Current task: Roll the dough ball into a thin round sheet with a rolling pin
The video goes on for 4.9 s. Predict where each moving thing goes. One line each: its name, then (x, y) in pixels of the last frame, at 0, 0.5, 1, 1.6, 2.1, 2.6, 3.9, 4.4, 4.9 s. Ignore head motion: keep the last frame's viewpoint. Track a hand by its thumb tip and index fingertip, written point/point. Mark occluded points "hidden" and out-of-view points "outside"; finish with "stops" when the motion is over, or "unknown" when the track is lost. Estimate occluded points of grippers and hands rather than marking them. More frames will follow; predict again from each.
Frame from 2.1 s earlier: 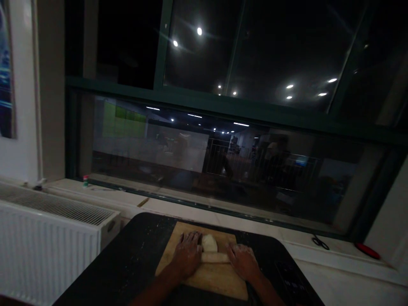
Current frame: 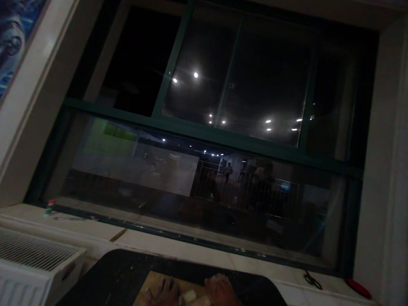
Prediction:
wooden rolling pin: (199, 303) outside outside outside (194, 305) outside outside outside outside
pale piece of dough: (191, 298) outside outside outside outside outside outside outside outside
right hand: (210, 287)/(205, 285) outside (213, 291)/(206, 288) outside (209, 278)/(211, 287) unknown

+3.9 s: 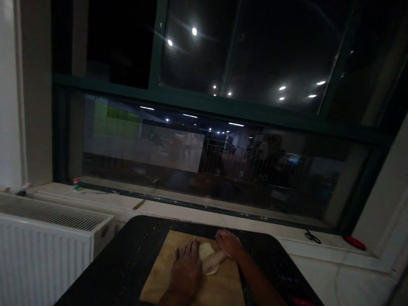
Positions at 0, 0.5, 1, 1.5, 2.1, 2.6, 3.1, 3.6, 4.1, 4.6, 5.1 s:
wooden rolling pin: (212, 261) (218, 272) (214, 256) (220, 271) (215, 258) (222, 273) (215, 254) (217, 261) (212, 254) (215, 256) (210, 248)
pale piece of dough: (208, 258) (209, 266) (210, 255) (213, 259) (213, 258) (214, 262) (216, 260) (216, 260) (215, 252) (211, 255) (211, 242)
left hand: (194, 260)/(197, 243) (199, 267)/(203, 246) (195, 252)/(199, 235) (200, 266)/(203, 244) (198, 255)/(202, 239) (205, 270)/(206, 249) (199, 252)/(202, 237) (205, 267)/(208, 246) (198, 256)/(199, 239) (201, 261)/(201, 242) (197, 252)/(195, 236)
right hand: (217, 237)/(214, 238) (236, 261)/(230, 249) (223, 238)/(219, 237) (237, 264)/(231, 253) (228, 241)/(223, 236) (240, 268)/(232, 254) unknown

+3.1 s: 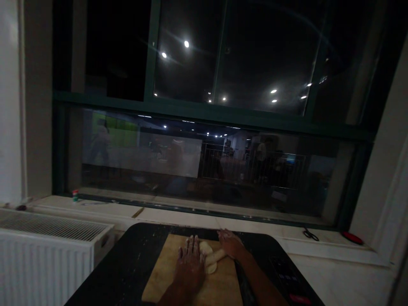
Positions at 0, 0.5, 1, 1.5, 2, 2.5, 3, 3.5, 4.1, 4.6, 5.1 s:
wooden rolling pin: (214, 258) (217, 264) (211, 258) (214, 259) (210, 251) (209, 276) (198, 274) (201, 278) (198, 264) (205, 273) (218, 253)
pale piece of dough: (208, 257) (209, 258) (209, 251) (204, 253) (205, 242) (205, 265) (188, 279) (189, 266) (189, 262) (189, 268) (203, 274)
wooden cutting board: (195, 271) (195, 271) (195, 271) (195, 271) (195, 271) (195, 271) (195, 271) (195, 271) (195, 271) (195, 271) (185, 284)
left hand: (198, 257)/(200, 241) (204, 270)/(206, 250) (197, 260)/(198, 243) (200, 265)/(200, 246) (196, 256)/(194, 240) (191, 267)/(197, 247) (177, 269)/(184, 254) (182, 273)/(186, 254) (180, 260)/(184, 247) (189, 278)/(190, 258) (167, 259)/(172, 249)

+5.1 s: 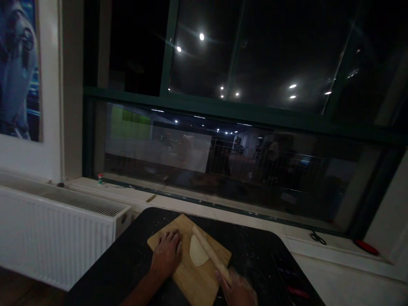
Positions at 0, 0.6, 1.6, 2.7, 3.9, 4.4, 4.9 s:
wooden rolling pin: (221, 240) (234, 226) (234, 225) (225, 263) (226, 261) (222, 253) (224, 261)
pale piece of dough: (198, 251) (198, 251) hidden (218, 247) stops
wooden cutting board: (191, 258) (204, 256) stops

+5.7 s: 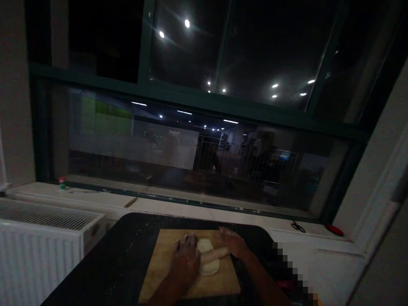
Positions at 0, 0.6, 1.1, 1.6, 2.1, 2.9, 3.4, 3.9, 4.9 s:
wooden rolling pin: (213, 255) (219, 267) (209, 244) (211, 249) (221, 265) (216, 250) (219, 260) (213, 249) (228, 280)
left hand: (193, 254)/(197, 248) (199, 263)/(201, 245) (190, 255)/(195, 248) (196, 253)/(200, 239) (202, 268)/(205, 248) (202, 251)/(203, 234) (207, 270)/(207, 249) (199, 251)/(201, 235) (201, 241)/(199, 233)
right hand: (223, 236)/(218, 230) (240, 265)/(234, 253) (221, 221)/(219, 224) (223, 232)/(217, 229) (241, 261)/(233, 249) (228, 237)/(224, 234) (239, 255)/(232, 245) unknown

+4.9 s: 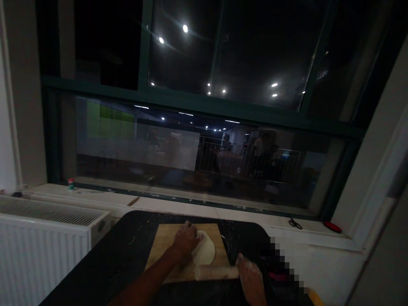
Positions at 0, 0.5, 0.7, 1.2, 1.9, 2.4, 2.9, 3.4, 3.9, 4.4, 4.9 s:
wooden rolling pin: (223, 272) (220, 280) (215, 263) (206, 244) (210, 246) (208, 243) (208, 240) (208, 240) (213, 251) (209, 238) (213, 259)
pale piece of dough: (203, 249) (201, 247) (201, 247) (203, 250) (204, 246) (205, 246) (204, 243) stops
left hand: (197, 236)/(196, 229) (205, 242)/(206, 230) (195, 223)/(198, 220) (194, 234)/(195, 223) (196, 242)/(200, 232) (194, 241)/(197, 228) unknown
right hand: (237, 264)/(235, 258) (238, 267)/(231, 259) (228, 247)/(229, 247) (213, 226)/(213, 228) (224, 233)/(220, 230) (216, 225)/(210, 220) (219, 221)/(215, 219) (216, 223)/(211, 220) (232, 248)/(224, 239) (218, 224)/(213, 220) (231, 263)/(226, 250)

